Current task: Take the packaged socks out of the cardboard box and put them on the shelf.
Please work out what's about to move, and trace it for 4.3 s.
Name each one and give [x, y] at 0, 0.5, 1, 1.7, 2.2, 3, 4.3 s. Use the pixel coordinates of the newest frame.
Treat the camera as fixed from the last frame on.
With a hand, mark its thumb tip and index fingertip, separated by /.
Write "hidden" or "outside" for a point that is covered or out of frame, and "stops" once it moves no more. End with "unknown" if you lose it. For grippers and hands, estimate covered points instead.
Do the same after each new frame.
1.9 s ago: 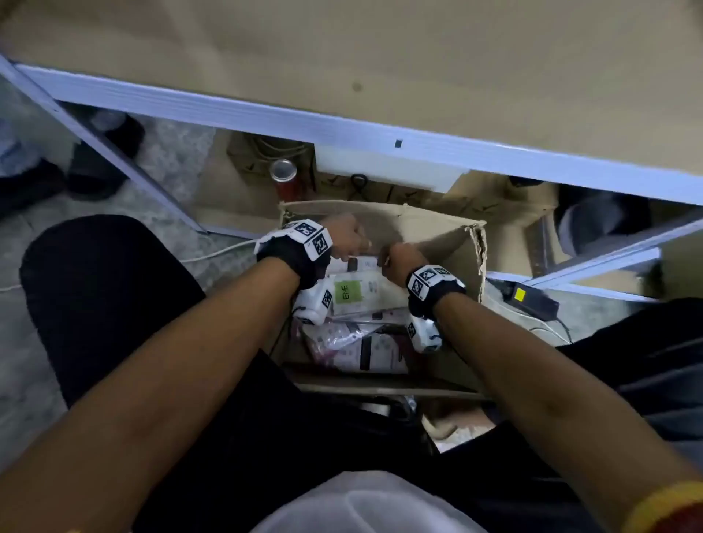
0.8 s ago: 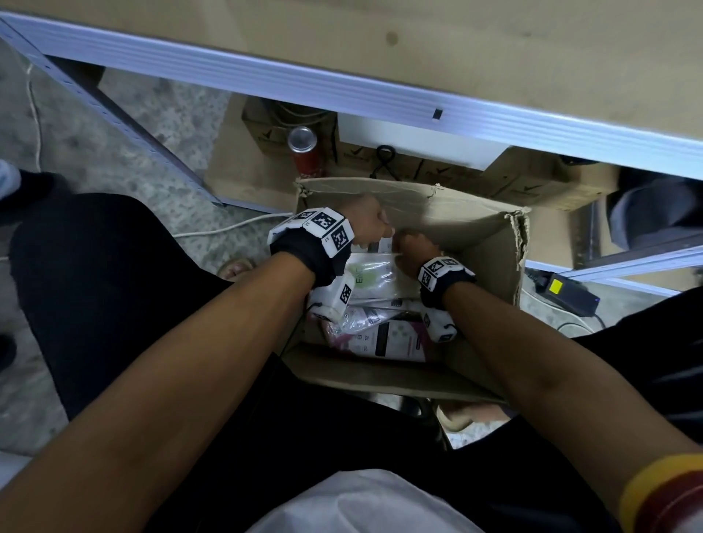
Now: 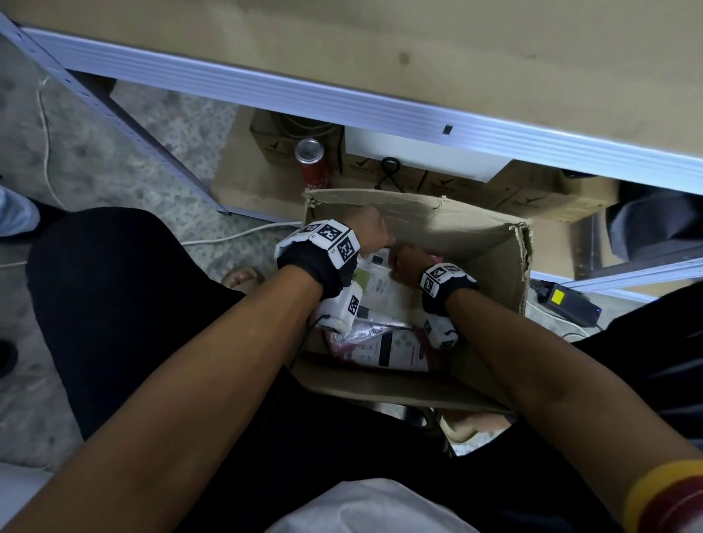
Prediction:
cream sock pack with green label: [387, 293] [382, 287] [413, 283] [441, 223] [437, 219] [436, 236] [431, 249]
pink and white sock pack: hidden [381, 311] [381, 311] [381, 311] [404, 306] [400, 309] [403, 332]
left hand: [393, 237]/[383, 246] [383, 245]/[374, 252] [369, 269]/[361, 272] [364, 283]/[368, 274] [388, 279]/[391, 270] [382, 289]/[394, 276] [396, 311]/[400, 313]
right hand: [394, 273]/[395, 267] [390, 268]/[390, 264] [424, 269]/[420, 263] [471, 206]/[460, 203] [469, 204]/[457, 199] [467, 217]/[457, 220] [463, 219]/[459, 221]

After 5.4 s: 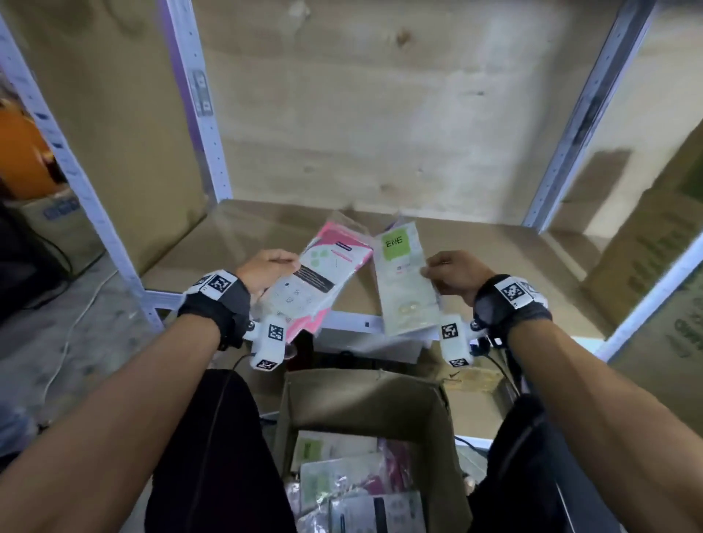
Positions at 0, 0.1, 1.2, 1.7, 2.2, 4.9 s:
cream sock pack with green label: [404, 278] [389, 277] [276, 228] stops
pink and white sock pack: [315, 279] [308, 269] [244, 225] [233, 228] stops
teal and white sock packs: [377, 513] [377, 513] [377, 513] [377, 513] [377, 513] [366, 499]
left hand: [296, 267]/[298, 263] [289, 259]/[288, 257] [229, 214]/[217, 222] [309, 265]/[306, 271] [348, 445]/[345, 457] [333, 457]/[330, 448]
right hand: [422, 274]/[427, 272] [406, 273]/[410, 273] [294, 229]/[298, 234] [373, 295]/[373, 297] [399, 434]/[394, 437] [387, 492]/[383, 491]

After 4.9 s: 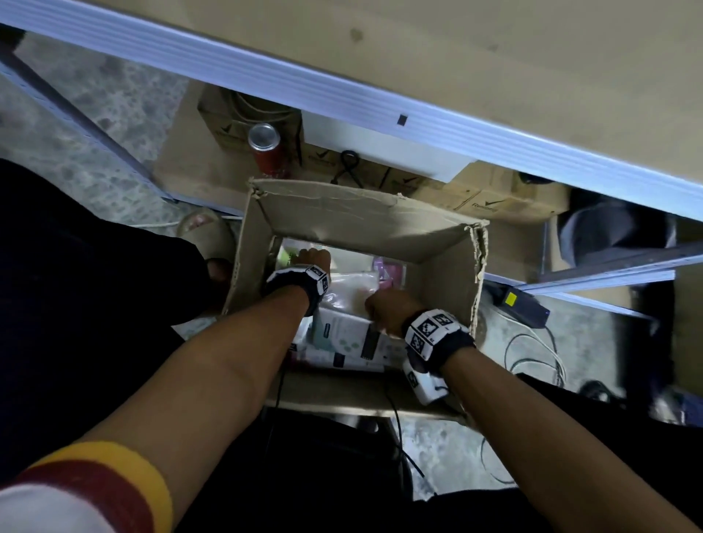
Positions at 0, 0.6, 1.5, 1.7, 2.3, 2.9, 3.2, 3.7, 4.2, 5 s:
cream sock packs with green EHE label: [343, 292] [347, 306] [348, 292] [348, 291] [358, 270] [421, 164] outside outside outside outside
teal and white sock packs: [354, 334] [358, 352] [354, 349] [356, 348] [370, 324] [458, 304] [652, 178] outside outside outside
left hand: [324, 275]/[321, 263] [337, 300]/[340, 293] [330, 270]/[334, 271] [337, 269]/[333, 268] [339, 250]/[354, 263] [424, 129]/[450, 129] unknown
right hand: [378, 322]/[374, 319] [375, 334]/[366, 325] [378, 332]/[374, 332] [374, 325]/[374, 323] [395, 300]/[393, 294] [525, 251]/[521, 217] outside outside outside outside

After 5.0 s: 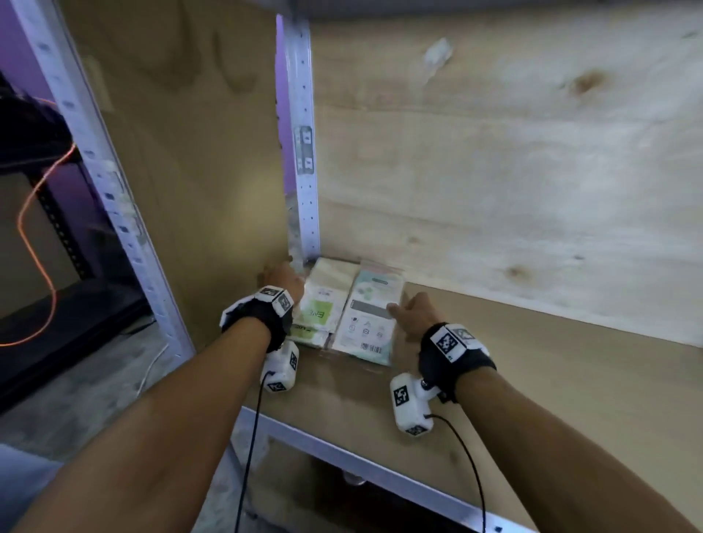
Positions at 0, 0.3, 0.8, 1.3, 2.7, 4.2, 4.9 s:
left hand: [299, 280]/[294, 278] [349, 292]/[350, 301] outside outside outside outside outside
right hand: [388, 304]/[402, 311] [435, 360]/[434, 356] outside outside outside outside outside

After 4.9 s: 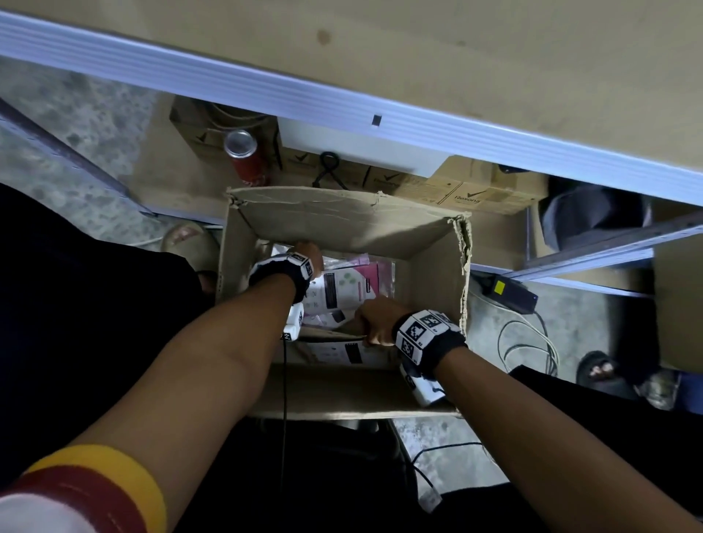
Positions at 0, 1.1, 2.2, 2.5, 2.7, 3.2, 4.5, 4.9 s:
pink and purple sock pack bunch: [335, 291] [334, 256] outside outside outside outside outside outside
pink and white sock pack bunch: [346, 351] [362, 344] hidden outside outside outside outside outside
left hand: [317, 267]/[316, 265] [311, 214]/[327, 226] outside outside outside outside [322, 237]/[326, 262] [330, 272]/[332, 284]
right hand: [368, 339]/[365, 330] [387, 297]/[383, 278] outside outside outside outside [430, 271]/[429, 275] [372, 278]/[375, 284]

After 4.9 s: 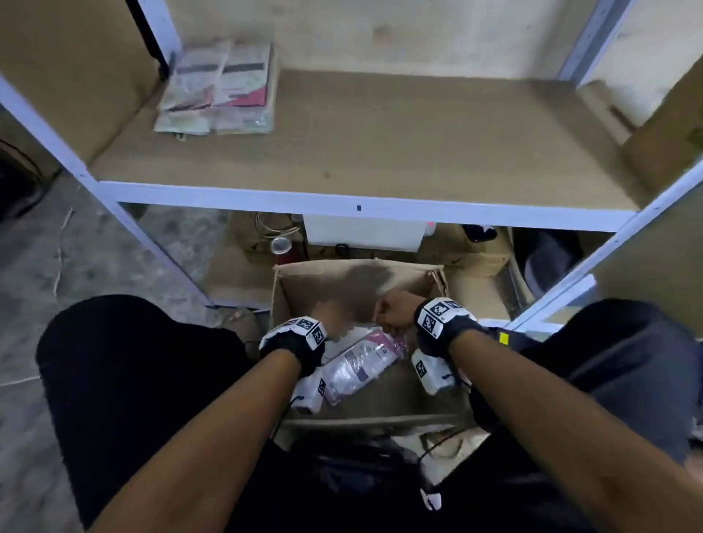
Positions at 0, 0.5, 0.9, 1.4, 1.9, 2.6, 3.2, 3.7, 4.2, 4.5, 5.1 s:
sock packs with pink and white top: [359, 364] [350, 363] [348, 372] [342, 352] [345, 357] [367, 406] [365, 403] [366, 404] [362, 382] [364, 354] [386, 269]
white sock packs with green label: [343, 342] [343, 342] [343, 342] [343, 342] [351, 347] [362, 354] [362, 367] [370, 358] [361, 341] [360, 307] [343, 188]
left hand: [345, 317]/[349, 328] [330, 337]/[325, 347] [322, 355]/[322, 361] [324, 349]/[323, 356] [333, 351]/[329, 358] [341, 330]/[348, 323] [343, 348]/[342, 334] [347, 338]/[347, 332] [348, 329]/[350, 328] [346, 298]/[348, 300] [327, 172]/[327, 180]
right hand: [376, 317]/[381, 324] [359, 346]/[358, 338] [361, 352]/[351, 341] [356, 341]/[356, 330] [355, 345]/[352, 328] [377, 387]/[379, 378] [379, 381]/[379, 375] [380, 385]/[381, 376] [381, 362]/[379, 355] [382, 336]/[379, 328] [410, 222]/[413, 208]

